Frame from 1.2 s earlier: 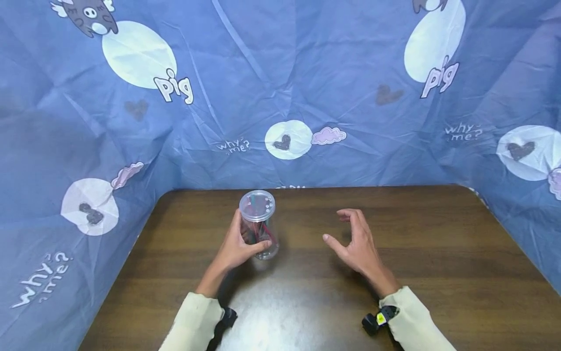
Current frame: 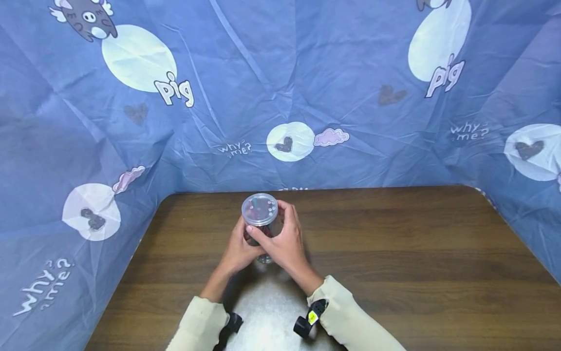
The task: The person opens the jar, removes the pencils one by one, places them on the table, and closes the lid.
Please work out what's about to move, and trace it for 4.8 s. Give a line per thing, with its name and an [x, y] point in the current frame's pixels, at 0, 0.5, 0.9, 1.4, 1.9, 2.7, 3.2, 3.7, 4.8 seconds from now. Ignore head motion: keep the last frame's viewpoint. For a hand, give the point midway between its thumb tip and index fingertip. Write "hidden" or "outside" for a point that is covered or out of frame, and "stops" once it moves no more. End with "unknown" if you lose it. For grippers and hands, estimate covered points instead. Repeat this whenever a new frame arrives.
left hand: [264, 224] [265, 226] [265, 226] [265, 227] [266, 228] [266, 231] [266, 233] [256, 230] [264, 237]

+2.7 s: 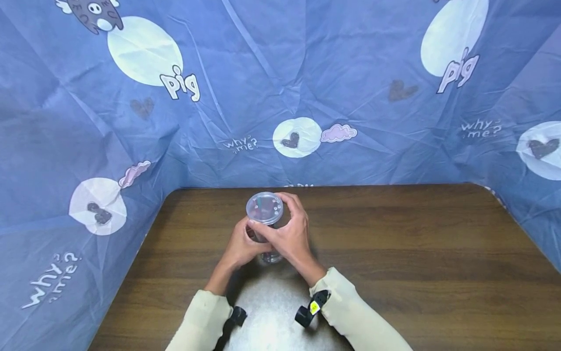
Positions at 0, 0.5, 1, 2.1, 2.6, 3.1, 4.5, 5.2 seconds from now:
right hand: [260, 207] [260, 207] [259, 206] [258, 209] [262, 211] [261, 211] [262, 210] [275, 201]

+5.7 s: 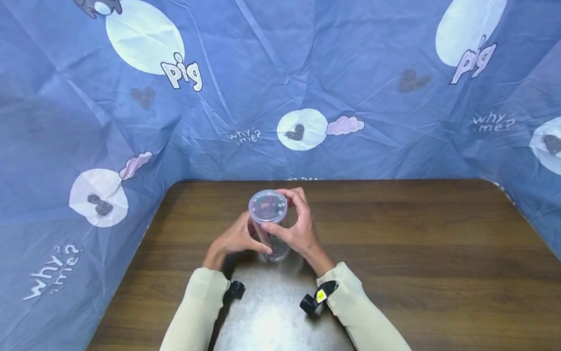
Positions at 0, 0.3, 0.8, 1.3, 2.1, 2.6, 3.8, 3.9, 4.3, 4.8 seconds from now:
round clear jar lid: [267, 206] [267, 205] [268, 205] [267, 206] [267, 206] [266, 206] [267, 206] [266, 206] [267, 205] [282, 192]
right hand: [267, 206] [268, 204] [269, 204] [274, 203] [271, 204] [271, 201] [270, 205] [269, 205] [269, 204] [282, 191]

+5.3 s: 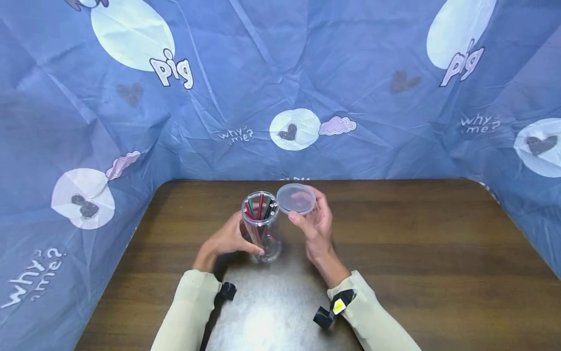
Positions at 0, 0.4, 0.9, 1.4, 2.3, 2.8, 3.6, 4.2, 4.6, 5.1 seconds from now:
round clear jar lid: [296, 198] [300, 221] [295, 247] [287, 261] stops
right hand: [294, 199] [300, 219] [294, 244] [288, 259] [288, 258] [287, 258] [286, 249] [276, 208] [265, 198] [260, 199]

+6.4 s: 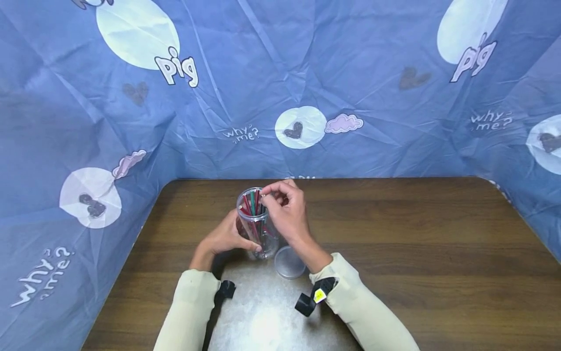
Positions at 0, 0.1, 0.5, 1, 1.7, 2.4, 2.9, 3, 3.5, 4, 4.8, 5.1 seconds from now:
black pencil: [265, 217] [265, 217] [263, 208] [264, 201] [265, 194] [270, 175] [279, 162] [285, 168] [308, 204] [318, 240] [316, 252] [316, 252]
right hand: [261, 195] [261, 193] [260, 183] [265, 171] [268, 161] [270, 132] [281, 113] [287, 117] [308, 155] [312, 190] [306, 205] [304, 207]

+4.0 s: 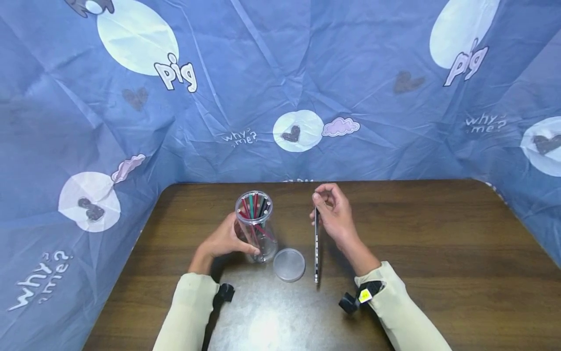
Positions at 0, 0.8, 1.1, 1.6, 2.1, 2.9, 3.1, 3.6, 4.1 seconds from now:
black pencil: [316, 243] [314, 255] [313, 256] [312, 257] [314, 258] [310, 259] [311, 259] [311, 258] [308, 271]
right hand: [310, 193] [304, 208] [303, 210] [302, 212] [303, 215] [303, 220] [302, 220] [304, 217] [300, 209]

